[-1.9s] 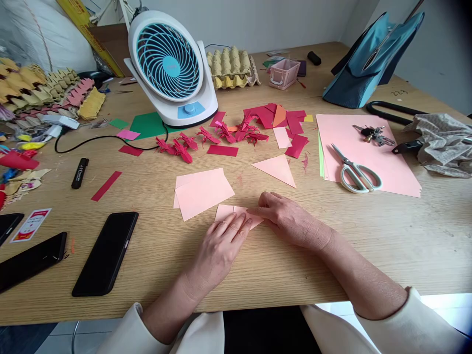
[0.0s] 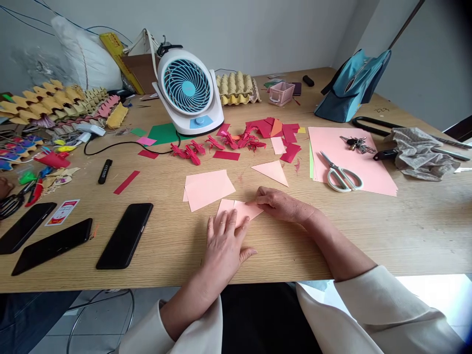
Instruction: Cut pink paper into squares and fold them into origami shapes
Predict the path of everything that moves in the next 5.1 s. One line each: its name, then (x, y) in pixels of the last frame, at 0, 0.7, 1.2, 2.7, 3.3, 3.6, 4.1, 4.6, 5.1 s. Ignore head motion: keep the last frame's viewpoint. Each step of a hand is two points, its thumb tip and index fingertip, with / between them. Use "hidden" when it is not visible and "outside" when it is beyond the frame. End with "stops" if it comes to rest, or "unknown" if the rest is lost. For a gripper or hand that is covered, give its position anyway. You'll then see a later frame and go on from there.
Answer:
pink paper sheet with diagonal fold: (237, 211) (236, 216) (238, 214) (255, 173) (250, 175) (245, 173) (241, 171) (229, 166) (231, 175)
left hand: (254, 248)/(249, 219) (226, 243)/(227, 225) (234, 221)/(223, 206) (249, 179)/(242, 184) (241, 178)/(234, 185) (228, 172)/(224, 176) (231, 174)/(228, 178) (220, 160)/(217, 163) (224, 167)/(223, 165)
right hand: (259, 205)/(249, 209) (260, 206)/(247, 207) (256, 206)/(251, 200) (250, 196)/(254, 198) (247, 197)/(265, 204) (248, 200)/(264, 206) (249, 200)/(256, 208) (281, 178)/(278, 182) (331, 175)/(343, 175)

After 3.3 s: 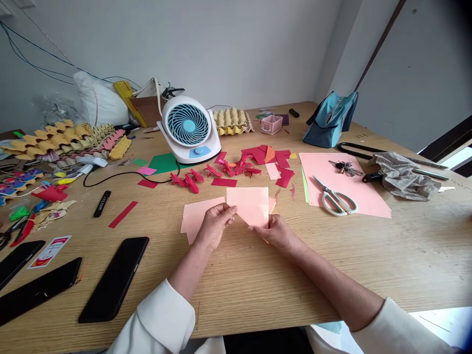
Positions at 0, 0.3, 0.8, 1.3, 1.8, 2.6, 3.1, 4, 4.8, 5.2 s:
white-handled scissors: (334, 198) (334, 198) (334, 198) (334, 198) (330, 196) (269, 213) (261, 229) stops
pink paper sheet with diagonal fold: (249, 205) (244, 203) (239, 200) (228, 196) (230, 204) (220, 190) (216, 185) (227, 191) stops
left hand: (240, 208)/(234, 215) (228, 202)/(224, 206) (230, 204)/(227, 207) (219, 191)/(217, 193) (223, 197)/(222, 195) (213, 192)/(215, 181) (216, 194)/(211, 180) (226, 203)/(224, 186) stops
right hand: (247, 228)/(265, 234) (248, 230)/(265, 235) (249, 230)/(257, 238) (279, 206)/(277, 209) (327, 198)/(339, 197) (263, 214)/(266, 221) (253, 232)/(262, 241) stops

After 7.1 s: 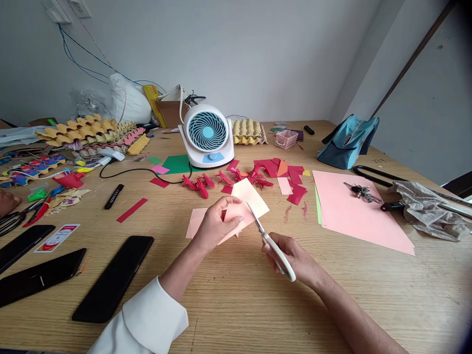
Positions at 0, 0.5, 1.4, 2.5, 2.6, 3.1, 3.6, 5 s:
white-handled scissors: (271, 244) (271, 243) (270, 242) (272, 245) (272, 245) (273, 245) (273, 244) (298, 220)
pink paper sheet with diagonal fold: (244, 206) (246, 209) (248, 213) (251, 220) (251, 220) (251, 222) (251, 228) (251, 231)
left hand: (241, 218)/(240, 203) (242, 220)/(242, 207) (245, 222)/(246, 208) (251, 227)/(252, 213) (251, 227)/(252, 213) (253, 229)/(255, 217) stops
right hand: (261, 245)/(269, 257) (262, 242)/(273, 255) (261, 243)/(271, 255) (262, 241)/(268, 252) (262, 241)/(269, 253) (262, 240)/(270, 252) (261, 241)/(272, 253) (295, 225)/(302, 228)

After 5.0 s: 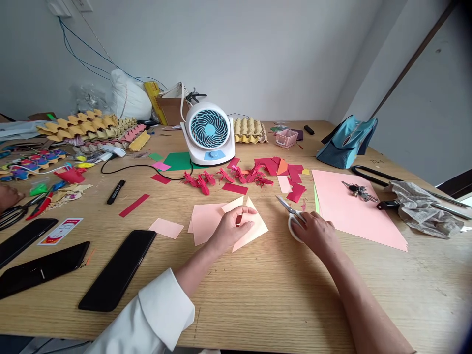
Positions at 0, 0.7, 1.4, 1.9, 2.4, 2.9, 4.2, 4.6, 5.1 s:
white-handled scissors: (296, 216) (310, 219) stops
pink paper sheet with diagonal fold: (251, 226) (261, 222) (262, 230) (262, 219) (263, 217) (268, 205) (267, 212) stops
small pink paper rectangle: (166, 228) (166, 228) (166, 228) (166, 228) (166, 228) (154, 228) hidden (273, 221) (282, 186)
left hand: (252, 223)/(256, 214) (258, 224)/(260, 213) (260, 226)/(255, 219) (260, 224)/(256, 221) (253, 218)/(250, 221) (193, 214)/(196, 211) (206, 245)/(207, 248) (261, 217)/(259, 219) (254, 227)/(255, 226)
right hand: (294, 222)/(301, 225) (263, 225)/(264, 229) (269, 222)/(269, 234) (260, 231)/(265, 237) (264, 230)/(270, 236) (282, 218)/(287, 228) (269, 234)/(266, 231) (277, 225)/(269, 241) (290, 200)/(299, 209)

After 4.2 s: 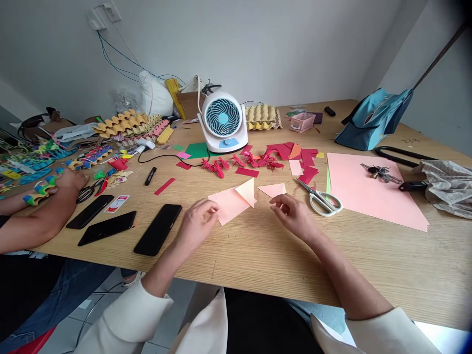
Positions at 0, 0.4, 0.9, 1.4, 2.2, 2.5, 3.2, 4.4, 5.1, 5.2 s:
pink paper sheet with diagonal fold: (274, 190) (274, 190) (274, 190) (274, 190) (268, 189) (268, 190) (256, 189) (252, 194) (258, 196) (259, 196)
small pink paper rectangle: hidden (277, 192) (288, 164) (294, 149) stops
short red paper strip: (247, 172) (247, 172) (247, 172) (247, 172) (247, 172) (247, 172) (247, 172) (247, 171) (315, 156) (315, 156)
left hand: (219, 213)/(220, 216) (265, 191)/(264, 194) (261, 202)/(262, 202) (264, 206)/(267, 206) (264, 206)/(267, 207) (264, 205)/(267, 206) (259, 194)/(259, 196) stops
right hand: (274, 208)/(272, 206) (279, 197)/(273, 212) (297, 179)/(305, 188) (309, 171)/(309, 171) (275, 199)/(277, 187) (279, 195)/(279, 184) (266, 197)/(269, 183) (259, 177)/(257, 176) (313, 180)/(303, 176) (311, 177)/(301, 172)

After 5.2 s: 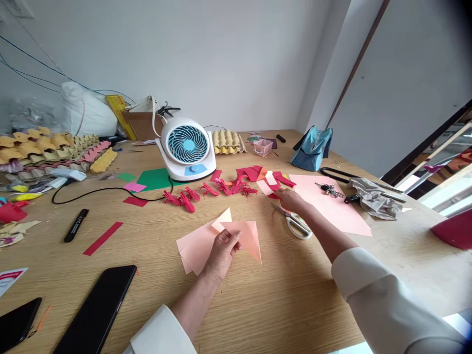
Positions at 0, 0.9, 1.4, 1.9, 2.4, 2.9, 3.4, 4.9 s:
left hand: (242, 233)/(240, 233) (245, 233)/(240, 235) (243, 235)/(238, 232) (245, 239)/(237, 244) (242, 234)/(238, 236) (236, 242)/(243, 241) (258, 261)/(246, 244) (259, 262)/(251, 241)
right hand: (283, 199)/(273, 195) (248, 241)/(255, 245) (255, 247)/(264, 252) (255, 247)/(259, 251) (257, 235)/(260, 237) (260, 236)/(256, 230) (262, 237)/(257, 232) (263, 242)/(257, 229)

